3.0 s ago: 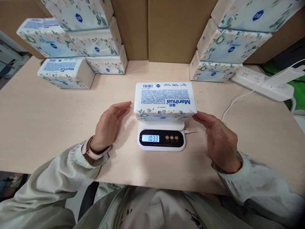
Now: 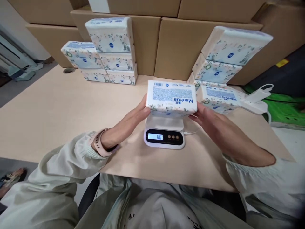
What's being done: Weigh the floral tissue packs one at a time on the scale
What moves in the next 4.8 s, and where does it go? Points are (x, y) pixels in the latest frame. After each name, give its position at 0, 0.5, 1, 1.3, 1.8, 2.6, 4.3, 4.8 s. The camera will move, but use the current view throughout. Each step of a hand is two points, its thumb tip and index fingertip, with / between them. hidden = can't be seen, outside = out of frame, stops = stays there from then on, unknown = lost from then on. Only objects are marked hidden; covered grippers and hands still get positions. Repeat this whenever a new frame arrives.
floral tissue pack: (171, 99) (231, 81) stops
left hand: (157, 105)/(168, 98) (133, 107)/(140, 99) (130, 106)/(139, 102) (129, 105)/(139, 104) (130, 104)/(139, 105) (128, 104)/(138, 109) (184, 65)/(183, 64) outside/(83, 10)
right hand: (200, 105)/(182, 98) (207, 119)/(201, 106) (203, 123)/(199, 110) (203, 122)/(198, 111) (202, 122)/(197, 111) (202, 124)/(201, 108) (277, 94)/(283, 83) (149, 16)/(137, 35)

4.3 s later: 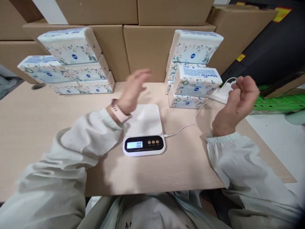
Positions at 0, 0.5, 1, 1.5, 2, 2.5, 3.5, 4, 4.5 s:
floral tissue pack: (71, 46) (71, 46) (94, 63) (141, 113) (141, 113) (141, 113) (141, 113) (141, 113) (143, 104)
left hand: (148, 70)/(148, 70) (10, 15)/(36, 24) (44, 55)/(84, 55) (108, 122)/(115, 106) (97, 120)/(112, 111) (96, 119)/(113, 111) (97, 121)/(109, 126) (99, 121)/(108, 125) (118, 113)/(131, 101)
right hand: (233, 89)/(237, 78) (104, 26)/(100, 46) (127, 64)/(116, 56) (169, 126)/(166, 107) (183, 121)/(172, 112) (181, 121)/(171, 114) (181, 124)/(170, 125) (178, 126)/(168, 125) (155, 127)/(164, 94)

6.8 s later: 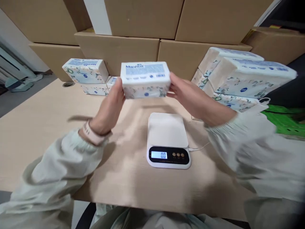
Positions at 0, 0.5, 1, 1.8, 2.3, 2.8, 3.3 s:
floral tissue pack: (145, 80) (172, 121) stops
left hand: (124, 73)/(138, 74) (143, 125)/(149, 115) (130, 120)/(138, 118) stops

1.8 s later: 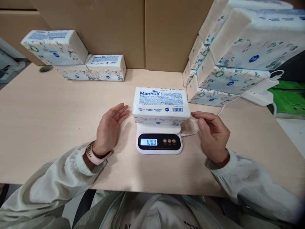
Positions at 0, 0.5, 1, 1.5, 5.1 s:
floral tissue pack: (107, 67) (107, 67) (107, 67) (107, 67) (115, 88)
left hand: (112, 107)/(124, 106) (113, 107)/(125, 106) (113, 107)/(125, 106) (113, 107)/(125, 107) (84, 63)/(108, 79)
right hand: (199, 120)/(195, 116) (199, 120)/(195, 117) (198, 120)/(194, 117) (197, 120)/(194, 117) (133, 97)/(129, 94)

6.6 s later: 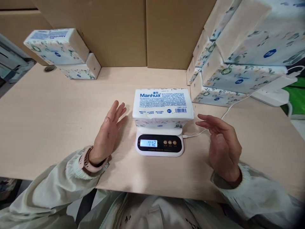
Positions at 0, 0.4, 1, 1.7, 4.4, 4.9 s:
floral tissue pack: (56, 46) (56, 46) (56, 46) (56, 46) (90, 61) (151, 83)
left hand: (106, 114)/(120, 100) (109, 114)/(123, 101) (111, 114)/(125, 103) (105, 111)/(126, 106) (76, 58)/(73, 54) (124, 90)/(132, 66)
right hand: (212, 134)/(207, 118) (211, 136)/(205, 119) (215, 136)/(201, 121) (218, 136)/(198, 123) unknown

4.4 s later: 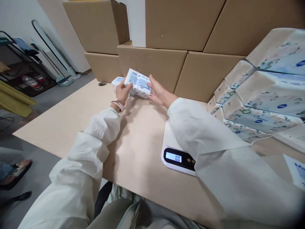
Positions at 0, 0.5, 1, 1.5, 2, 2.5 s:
floral tissue pack: (139, 84) (192, 108) (190, 125) stops
left hand: (132, 82)/(131, 79) (179, 110)/(184, 97) (145, 114)/(151, 113) (142, 112)/(150, 114) (144, 113)/(150, 116) (148, 115)/(157, 115)

